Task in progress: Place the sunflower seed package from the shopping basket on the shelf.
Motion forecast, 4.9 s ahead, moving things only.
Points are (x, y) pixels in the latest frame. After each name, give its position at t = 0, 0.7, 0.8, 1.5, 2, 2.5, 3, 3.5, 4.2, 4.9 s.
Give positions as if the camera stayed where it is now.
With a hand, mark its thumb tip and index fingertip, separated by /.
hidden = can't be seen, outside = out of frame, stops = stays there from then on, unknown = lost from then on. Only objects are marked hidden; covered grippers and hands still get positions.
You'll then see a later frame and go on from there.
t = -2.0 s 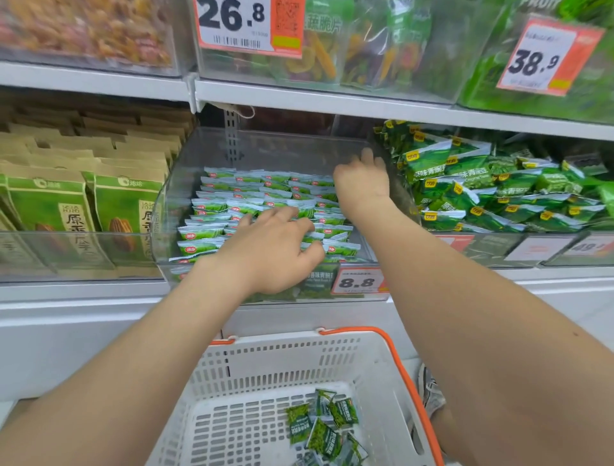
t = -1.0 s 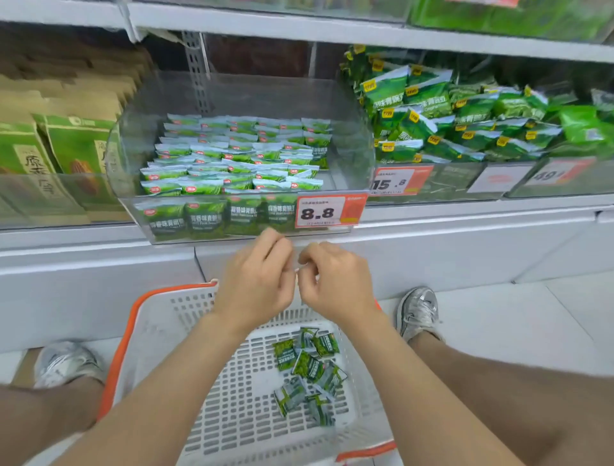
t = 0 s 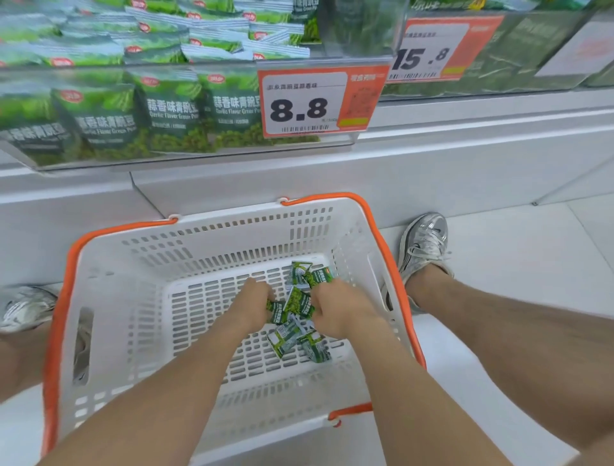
small green snack packet: (276, 310) (273, 239) (272, 229) outside outside outside outside stops
small green snack packet: (284, 338) (284, 338) (284, 338) (284, 338) (284, 338) (284, 338) (284, 338) (284, 338) (284, 359) (286, 263)
left hand: (268, 314)/(271, 299) (268, 250)/(268, 237) (266, 234)/(269, 223) (177, 12)/(184, 19) (182, 14)/(192, 27) (181, 16)/(193, 34) (183, 55)/(205, 55) (293, 290)/(295, 291) (276, 348)/(277, 342) (271, 248)/(274, 253)
right hand: (326, 310)/(326, 314) (281, 229)/(280, 221) (278, 220)/(275, 210) outside outside outside outside/(302, 3) (329, 288)/(330, 287) (331, 305)/(332, 311) (292, 273)/(284, 260)

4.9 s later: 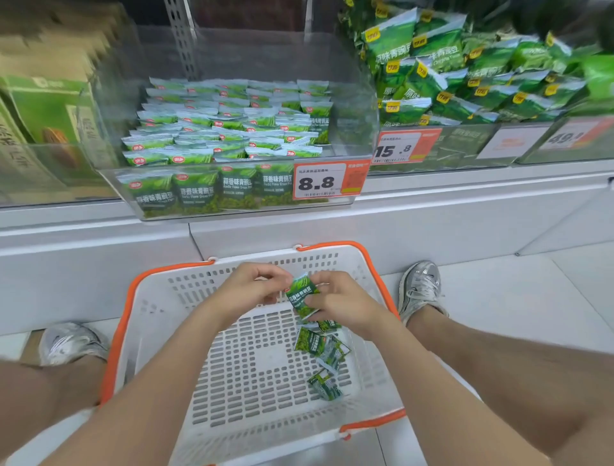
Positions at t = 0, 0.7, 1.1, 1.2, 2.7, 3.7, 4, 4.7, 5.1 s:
small green snack packet: (302, 293) (318, 152) hidden hidden (323, 126) (323, 126) (323, 126) (323, 126) hidden
small green snack packet: (309, 312) (309, 312) (309, 312) (309, 312) (309, 312) (302, 300) (296, 283) (333, 143) hidden
left hand: (291, 280)/(293, 285) (266, 135)/(266, 146) (256, 137)/(257, 141) (257, 135)/(258, 141) (296, 312)/(302, 309) (306, 309)/(308, 292) (286, 275)/(290, 267) (256, 142)/(260, 154) (265, 134)/(257, 145)
right hand: (307, 301)/(300, 291) (316, 133)/(330, 137) (336, 97)/(326, 83) (329, 94)/(322, 78) (344, 332)/(343, 331) (302, 311)/(301, 284) (296, 288)/(296, 279) (316, 148)/(333, 132) (338, 96)/(328, 80)

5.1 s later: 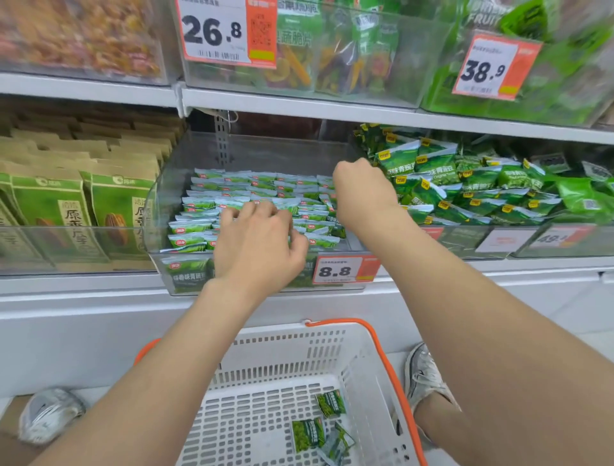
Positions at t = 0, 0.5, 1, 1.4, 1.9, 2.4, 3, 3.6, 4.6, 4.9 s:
small green snack packet: (309, 434) (309, 434) (309, 434) (309, 434) (309, 434) (302, 433) (323, 358) (362, 219) (343, 224) (340, 225)
left hand: (294, 229)/(284, 234) (295, 229)/(286, 238) (292, 224)/(292, 227) (322, 344)/(326, 346) (296, 453)/(321, 426) (291, 439)/(299, 422) (334, 390)/(325, 353) (300, 237)/(301, 229) (295, 235)/(288, 254) (299, 238)/(298, 234)
right hand: (356, 200)/(347, 187) (349, 208)/(337, 198) (353, 212)/(340, 203) (349, 341)/(353, 342) (350, 417)/(348, 420) (348, 417)/(343, 422) (330, 356)/(328, 348) (369, 217)/(380, 197) (352, 211)/(335, 202) (353, 242)/(344, 230)

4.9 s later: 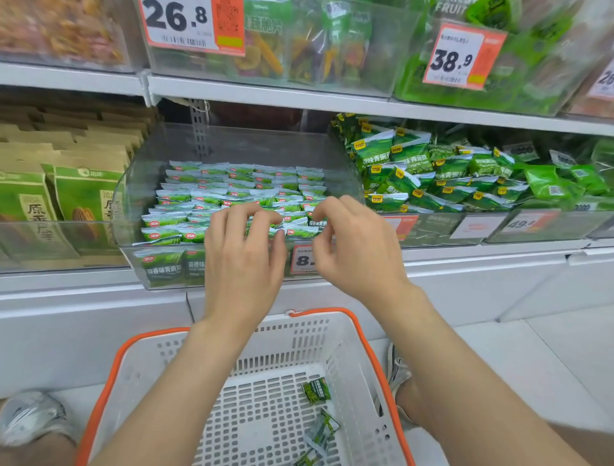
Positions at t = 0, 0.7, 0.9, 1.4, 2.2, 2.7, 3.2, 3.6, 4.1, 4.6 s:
small green snack packet: (308, 459) (308, 459) outside (308, 446) (296, 349) (320, 282) (317, 210) (320, 216) (324, 223) (324, 223)
left hand: (275, 229)/(274, 225) (312, 453)/(314, 453) outside/(325, 462) (307, 461)/(304, 445) (292, 347)/(285, 346) (302, 283)/(299, 287) (281, 254)/(269, 247) (281, 257)/(271, 245) (298, 312)/(302, 309) (312, 411)/(313, 405)
right hand: (329, 231)/(320, 220) (340, 419)/(341, 411) (340, 417)/(342, 416) (342, 425)/(322, 411) (300, 364)/(302, 344) (319, 268)/(319, 269) (333, 203)/(330, 195) (331, 222)/(317, 207) (336, 268)/(337, 265) (339, 394)/(342, 399)

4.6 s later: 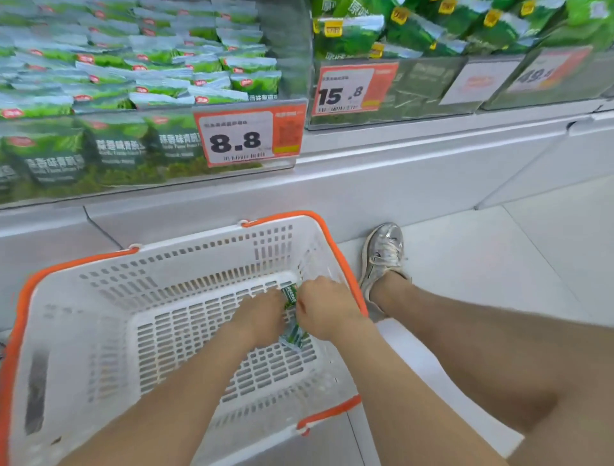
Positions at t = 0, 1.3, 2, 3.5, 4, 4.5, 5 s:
small green snack packet: (290, 295) (257, 293) (223, 189) hidden (257, 81) stops
left hand: (282, 317)/(283, 312) (266, 302)/(266, 288) (230, 218)/(179, 175) (217, 131)/(213, 87) (221, 210)/(225, 210) (235, 315)/(231, 332) (226, 319)/(224, 332)
right hand: (305, 301)/(310, 305) (268, 296)/(263, 283) (204, 192)/(200, 169) (258, 89)/(222, 60) (287, 235)/(288, 243) (321, 334)/(306, 329) (307, 332)/(293, 313)

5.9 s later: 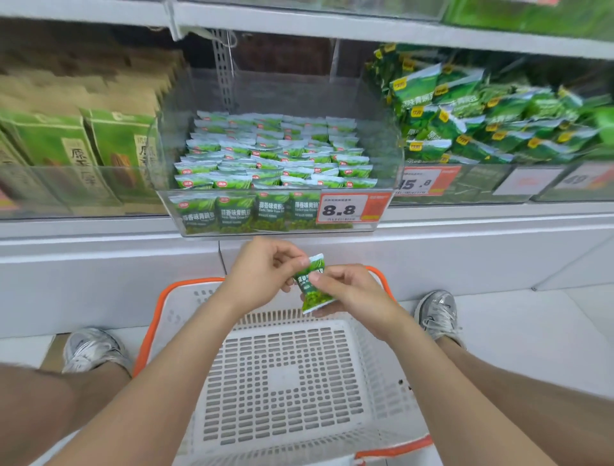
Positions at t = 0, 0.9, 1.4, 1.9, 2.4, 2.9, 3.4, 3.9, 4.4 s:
small green snack packet: (314, 283) (361, 141) (354, 174) (353, 182) (362, 183) (370, 183) hidden hidden hidden
left hand: (305, 260)/(307, 266) (308, 181)/(303, 196) (310, 182)/(299, 206) (310, 182)/(294, 208) (311, 181)/(296, 208) (338, 189)/(339, 188) (334, 187)/(330, 185) (314, 177)/(329, 186) (304, 176)/(291, 132)
right hand: (312, 270)/(305, 286) (356, 161)/(350, 136) (370, 172)/(348, 175) (370, 175)/(346, 185) (364, 173)/(351, 191) (370, 157)/(354, 164) (370, 173)/(353, 181) (366, 169)/(354, 166) (297, 164)/(306, 143)

